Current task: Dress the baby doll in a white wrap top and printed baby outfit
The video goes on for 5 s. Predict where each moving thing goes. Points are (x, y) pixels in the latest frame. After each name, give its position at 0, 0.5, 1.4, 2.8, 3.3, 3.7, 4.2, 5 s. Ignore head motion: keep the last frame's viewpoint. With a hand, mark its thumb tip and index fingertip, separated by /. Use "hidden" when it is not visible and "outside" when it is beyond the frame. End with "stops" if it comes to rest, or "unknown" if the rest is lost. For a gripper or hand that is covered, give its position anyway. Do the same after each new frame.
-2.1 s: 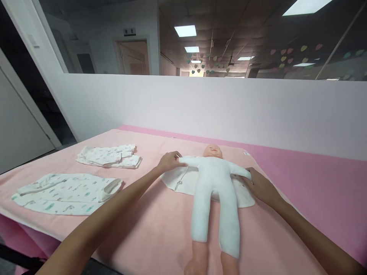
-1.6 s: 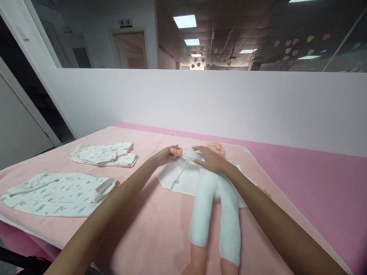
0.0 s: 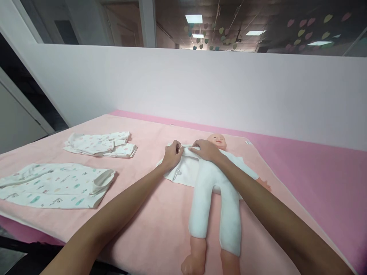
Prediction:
baby doll: (214, 175) (218, 170) (198, 166) (193, 161) (192, 161) (192, 155) (186, 160) (189, 164)
white wrap top: (185, 168) (186, 169) (174, 158) (173, 153) (216, 179) (217, 181) (212, 173) (220, 175)
left hand: (182, 146)/(181, 149) (183, 147)/(181, 149) (168, 142)/(167, 141) (167, 150)/(168, 149) (169, 140)/(169, 137) (222, 172)/(225, 164) (218, 149)/(221, 144) (220, 154)/(217, 147)
right hand: (190, 147)/(193, 147) (231, 170)/(224, 159) (214, 166)/(210, 152) (210, 156)/(213, 156) (227, 167)/(227, 162) (226, 165)/(228, 161) (227, 164)/(229, 161) (226, 156)/(235, 158)

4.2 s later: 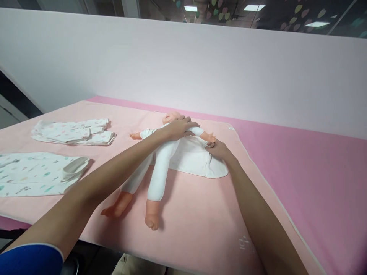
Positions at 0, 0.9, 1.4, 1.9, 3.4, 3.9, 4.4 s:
baby doll: (166, 145) (169, 149) (173, 152) (172, 146) hidden (176, 145) (176, 145)
white wrap top: (192, 157) (196, 158) (195, 160) (193, 154) hidden (196, 149) (200, 156)
left hand: (195, 134)/(199, 129) (199, 138)/(197, 132) (192, 141)/(196, 135) (168, 123)/(175, 121) unknown
right hand: (206, 148)/(208, 146) (204, 140)/(212, 142) (196, 138)/(197, 141) (193, 135)/(193, 140) unknown

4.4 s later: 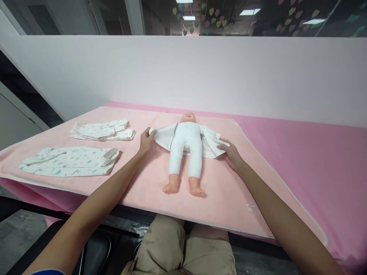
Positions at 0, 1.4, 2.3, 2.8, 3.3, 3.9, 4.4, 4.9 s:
white wrap top: (210, 143) (211, 143) (210, 149) (210, 150) (208, 151) (213, 146) (211, 147) (210, 144)
left hand: (155, 129)/(154, 134) (173, 120)/(170, 124) (178, 125)/(180, 125) (178, 123)/(176, 128) (180, 123)/(178, 121) (167, 126)/(165, 132) (162, 122)/(162, 126) (162, 131)/(157, 134)
right hand: (219, 145)/(220, 141) (206, 124)/(210, 127) (203, 129)/(201, 125) (202, 126)/(201, 130) (202, 126)/(201, 128) (203, 127)/(206, 130) (203, 127)/(205, 134) (207, 135)/(208, 129)

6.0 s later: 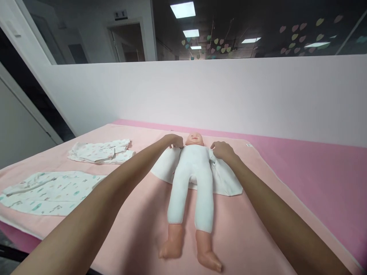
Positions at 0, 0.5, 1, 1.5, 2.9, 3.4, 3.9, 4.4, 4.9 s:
white wrap top: (222, 175) (223, 181) (221, 181) (222, 182) (158, 175) stops
printed baby pants: (49, 192) (49, 192) (49, 192) (49, 192) (49, 192) (30, 205) (8, 222) hidden hidden
left hand: (181, 148)/(181, 149) (183, 145)/(184, 143) (178, 160)/(181, 154) (176, 159)/(174, 159) (87, 173)/(79, 167) unknown
right hand: (215, 151)/(211, 149) (211, 158)/(211, 158) (214, 167)/(212, 167) (213, 163)/(210, 164) unknown

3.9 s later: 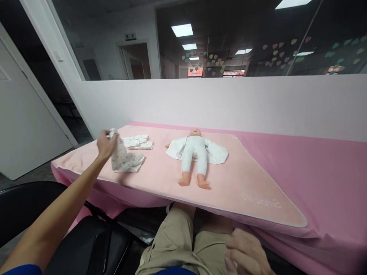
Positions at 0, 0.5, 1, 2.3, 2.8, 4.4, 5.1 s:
printed baby pants: (122, 157) (221, 185) (204, 145) (208, 139) (202, 142) (203, 145) (207, 139)
left hand: (116, 134)/(113, 135) (207, 125)/(199, 122) (190, 111)/(184, 119) (194, 109)/(185, 114) (207, 117)/(202, 121) (203, 124)/(202, 123) (202, 122)/(201, 125)
right hand: (226, 248)/(226, 248) (200, 129)/(206, 114) (232, 115)/(238, 115) (221, 124)/(220, 123) (207, 138)/(204, 135) (203, 145)/(197, 141) (206, 136)/(202, 131)

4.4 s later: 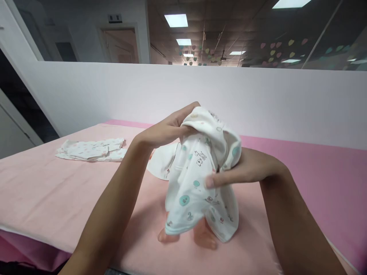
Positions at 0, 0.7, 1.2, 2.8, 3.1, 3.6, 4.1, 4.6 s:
printed baby pants: (204, 172) (211, 162) (219, 155) (184, 246) (189, 219) (189, 214) (188, 210) (187, 206)
left hand: (206, 131)/(203, 127) (205, 128)/(202, 131) (209, 133)/(210, 138) (162, 220)/(169, 215) (158, 202)/(166, 189) (196, 184)/(187, 181) (188, 184)/(190, 182) (186, 168)/(191, 178)
right hand: (209, 185)/(192, 168) (217, 164)/(206, 148) (230, 152)/(218, 148) (178, 222)/(176, 205) (182, 204)/(185, 197) (196, 201)/(190, 188) (196, 182)/(194, 189) (196, 180)/(185, 183)

